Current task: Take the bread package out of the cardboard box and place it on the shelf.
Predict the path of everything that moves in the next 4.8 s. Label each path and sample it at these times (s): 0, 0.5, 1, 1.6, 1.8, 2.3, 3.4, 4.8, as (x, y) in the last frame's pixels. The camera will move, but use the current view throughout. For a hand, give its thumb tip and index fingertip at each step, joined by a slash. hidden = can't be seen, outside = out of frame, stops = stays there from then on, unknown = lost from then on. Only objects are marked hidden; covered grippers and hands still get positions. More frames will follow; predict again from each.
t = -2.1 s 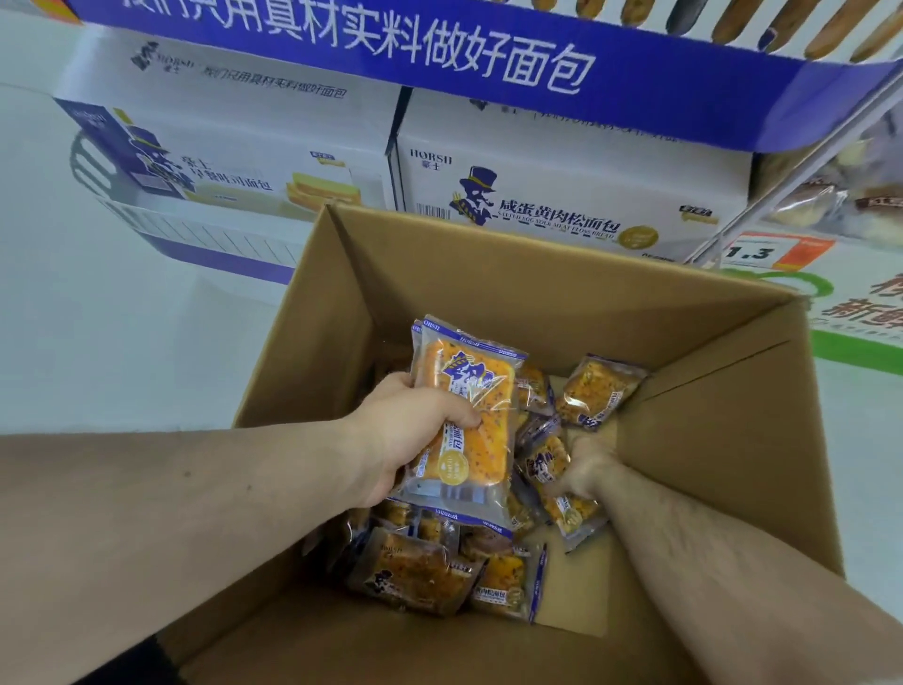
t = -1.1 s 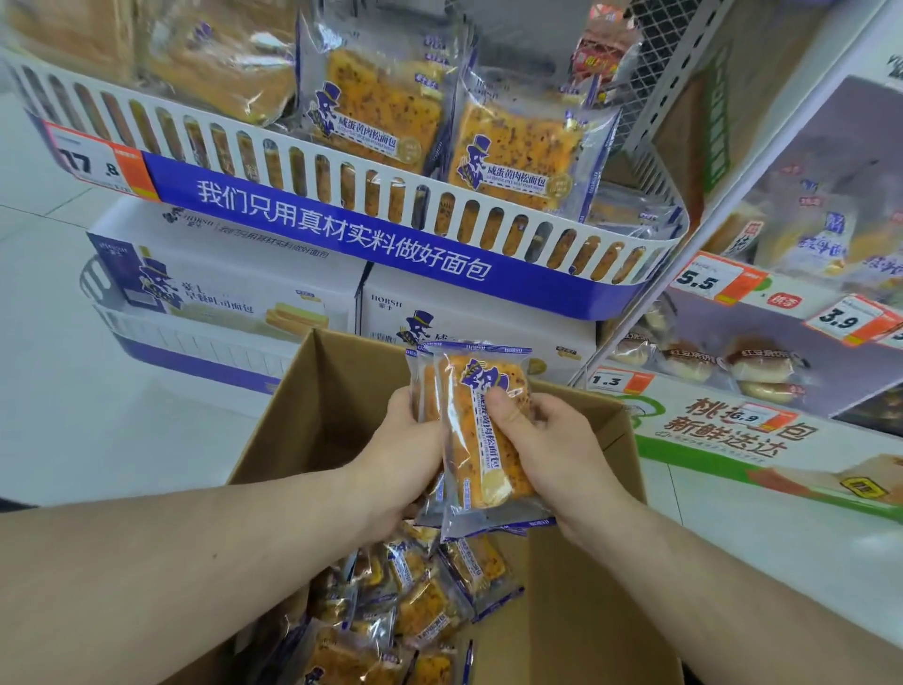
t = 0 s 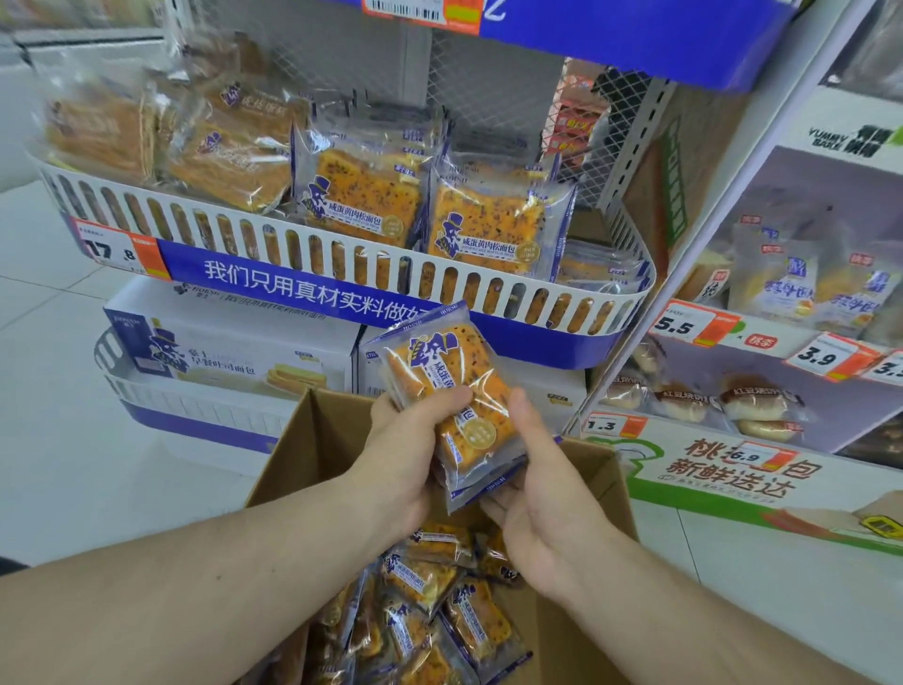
stack of orange bread packages: (449, 400) (600, 330) (644, 242) (587, 167) (581, 179) (587, 178) (586, 170) (568, 168)
left hand: (479, 395)/(441, 376) (621, 347)/(576, 322) (657, 256)/(567, 244) (562, 225)/(555, 178) (560, 226)/(555, 177) (563, 222)/(561, 174) (558, 224)/(547, 194) (567, 230)/(554, 184)
right hand: (508, 399)/(482, 420) (620, 337)/(597, 336) (661, 243)/(648, 248) (590, 158)/(619, 166) (573, 161)/(611, 165) (576, 178)/(613, 157) (583, 182)/(597, 150) (574, 204)/(606, 149)

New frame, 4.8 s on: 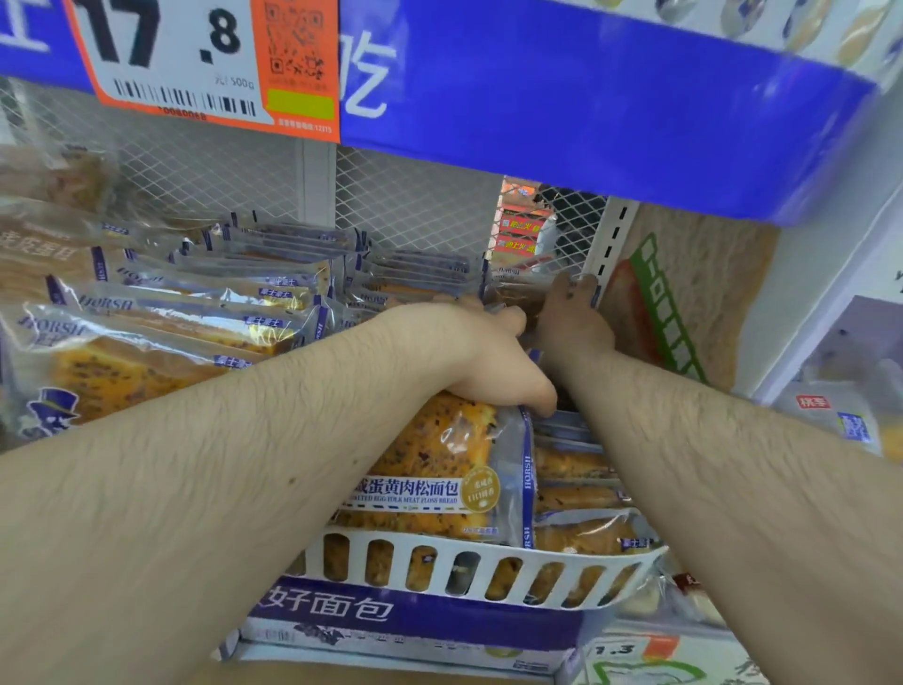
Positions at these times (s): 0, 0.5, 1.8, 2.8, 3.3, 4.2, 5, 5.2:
left hand: (540, 407)/(510, 328) (618, 412)/(593, 343) outside outside outside outside outside outside
right hand: (538, 340)/(570, 271) (581, 387)/(567, 397) outside outside outside outside outside outside

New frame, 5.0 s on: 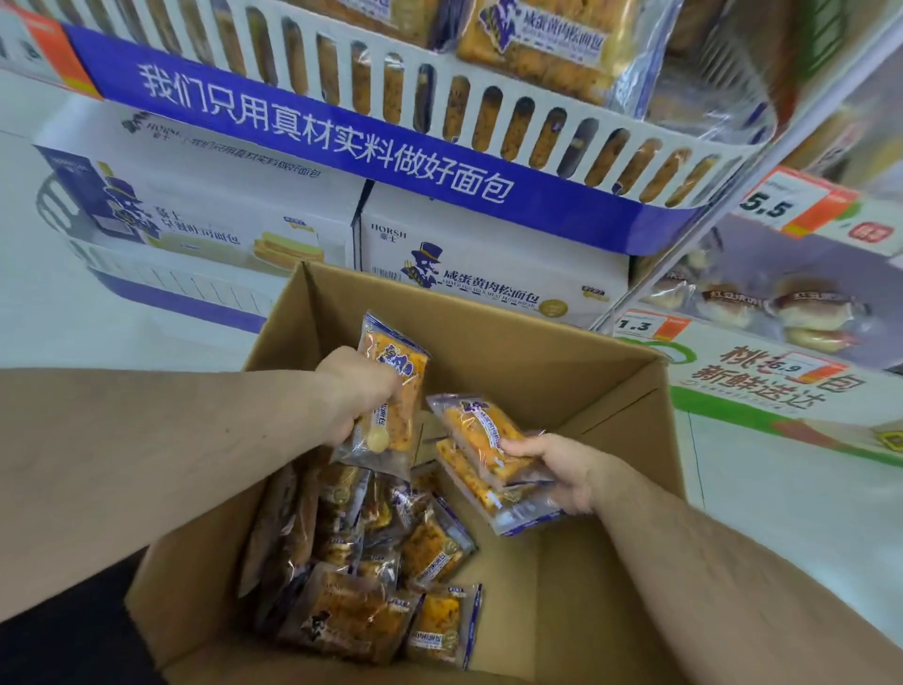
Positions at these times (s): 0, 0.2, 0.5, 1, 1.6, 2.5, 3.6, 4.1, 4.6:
stack of orange bread packages: (387, 395) (405, 376) (521, 376) (534, 331) (508, 363) (555, 227) (745, 173) outside outside
left hand: (398, 397)/(389, 382) (430, 372)/(408, 356) (471, 366)/(509, 374) (496, 332)/(489, 317) (559, 367)/(529, 341) (567, 269)/(518, 212) (712, 99)/(659, 67) outside (681, 23)/outside
right hand: (493, 453)/(489, 469) (538, 391)/(513, 408) (575, 356)/(535, 355) (585, 318)/(554, 320) (501, 347)/(499, 306) (594, 272)/(566, 226) (738, 212)/(665, 201) outside outside

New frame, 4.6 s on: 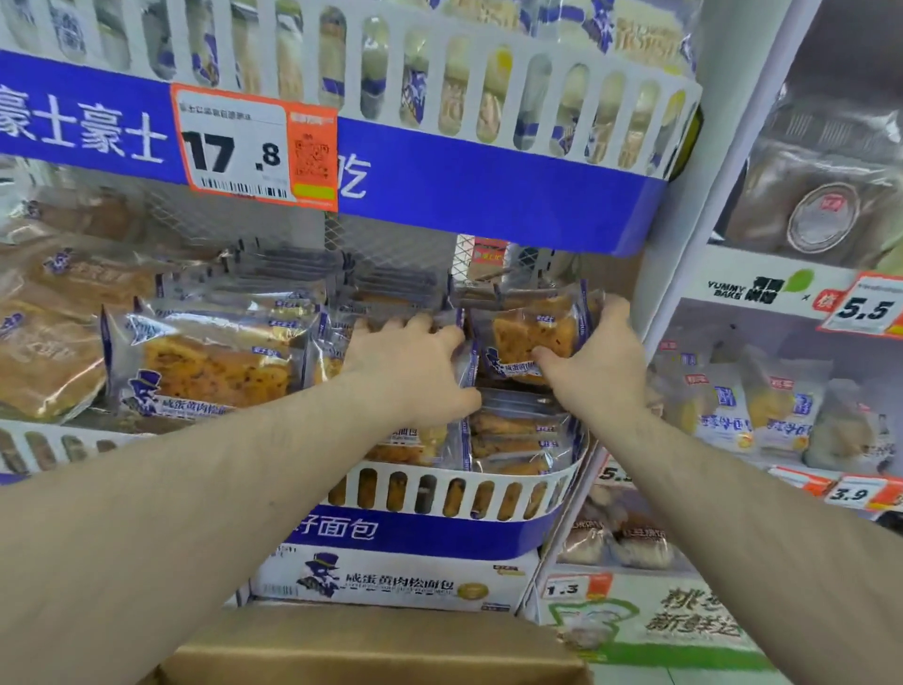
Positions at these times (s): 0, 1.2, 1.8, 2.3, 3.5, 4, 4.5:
stack of orange bread packages: (529, 339) (495, 333) (488, 320) (512, 353) stops
left hand: (484, 388)/(462, 323) (481, 384)/(461, 323) (486, 383)/(463, 325) (496, 473)/(487, 413) outside outside outside
right hand: (534, 345)/(584, 307) (471, 359)/(529, 298) (471, 353)/(537, 295) (503, 387)/(512, 404) outside outside outside

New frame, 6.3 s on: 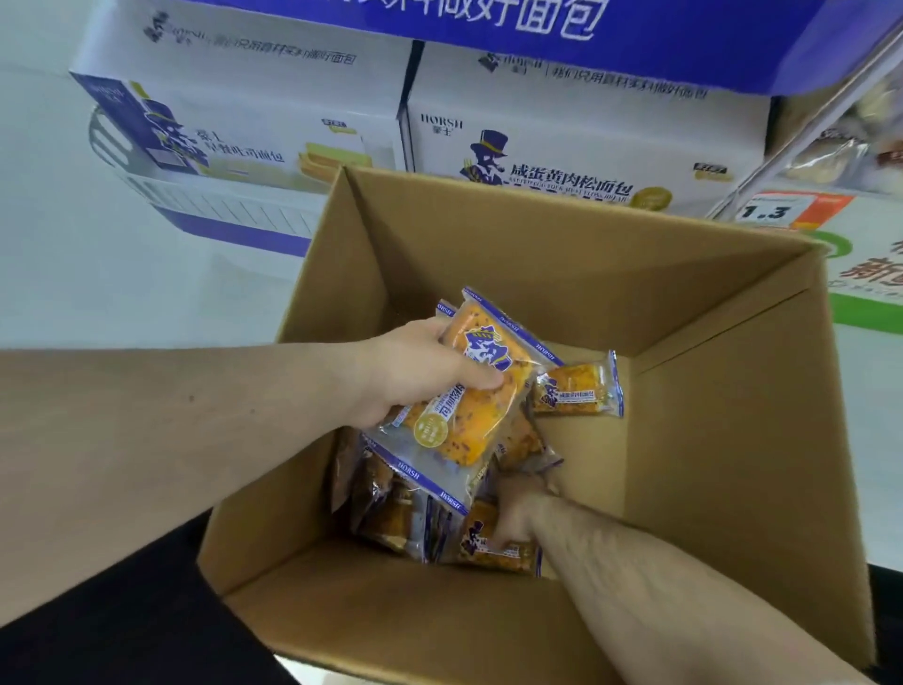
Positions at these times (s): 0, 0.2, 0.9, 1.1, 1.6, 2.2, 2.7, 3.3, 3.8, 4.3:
stack of orange bread packages: (463, 395) (468, 379) (500, 334) (568, 307) (571, 241) (731, 61) outside outside outside outside
left hand: (506, 381)/(500, 355) (506, 356)/(498, 338) (537, 296)/(529, 284) (594, 239)/(588, 262) (591, 169)/(596, 191) (761, 72)/(648, 15) unknown

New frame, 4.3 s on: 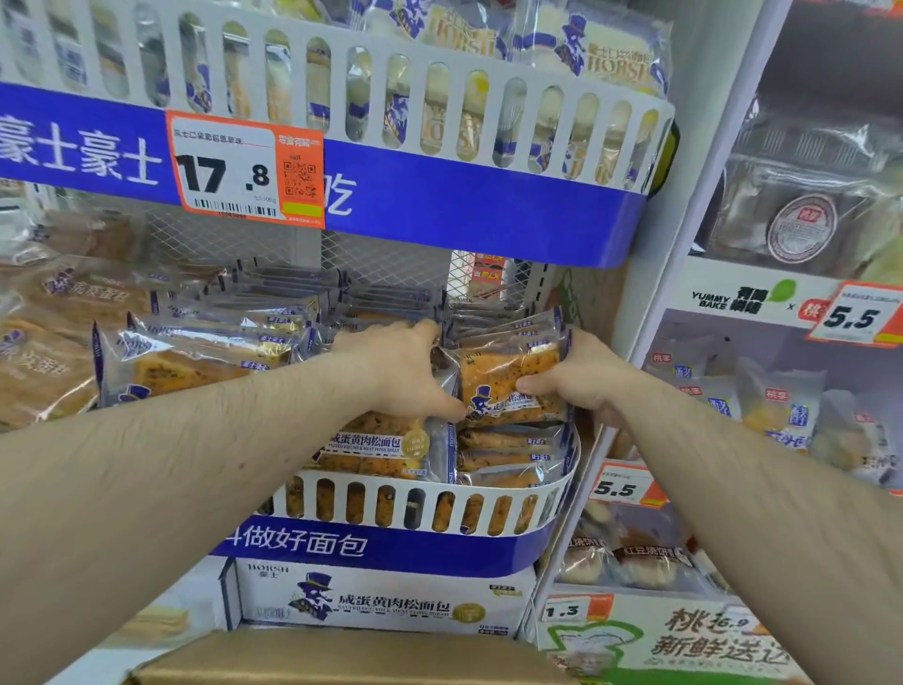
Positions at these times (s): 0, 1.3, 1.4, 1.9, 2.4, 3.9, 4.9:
stack of orange bread packages: (508, 376) (522, 382) (525, 391) (507, 427) hidden hidden hidden
left hand: (469, 412)/(437, 328) (495, 391)/(499, 330) (493, 411)/(508, 346) outside outside outside outside
right hand: (513, 394)/(515, 354) (516, 414)/(562, 378) (524, 414)/(557, 379) outside outside outside outside

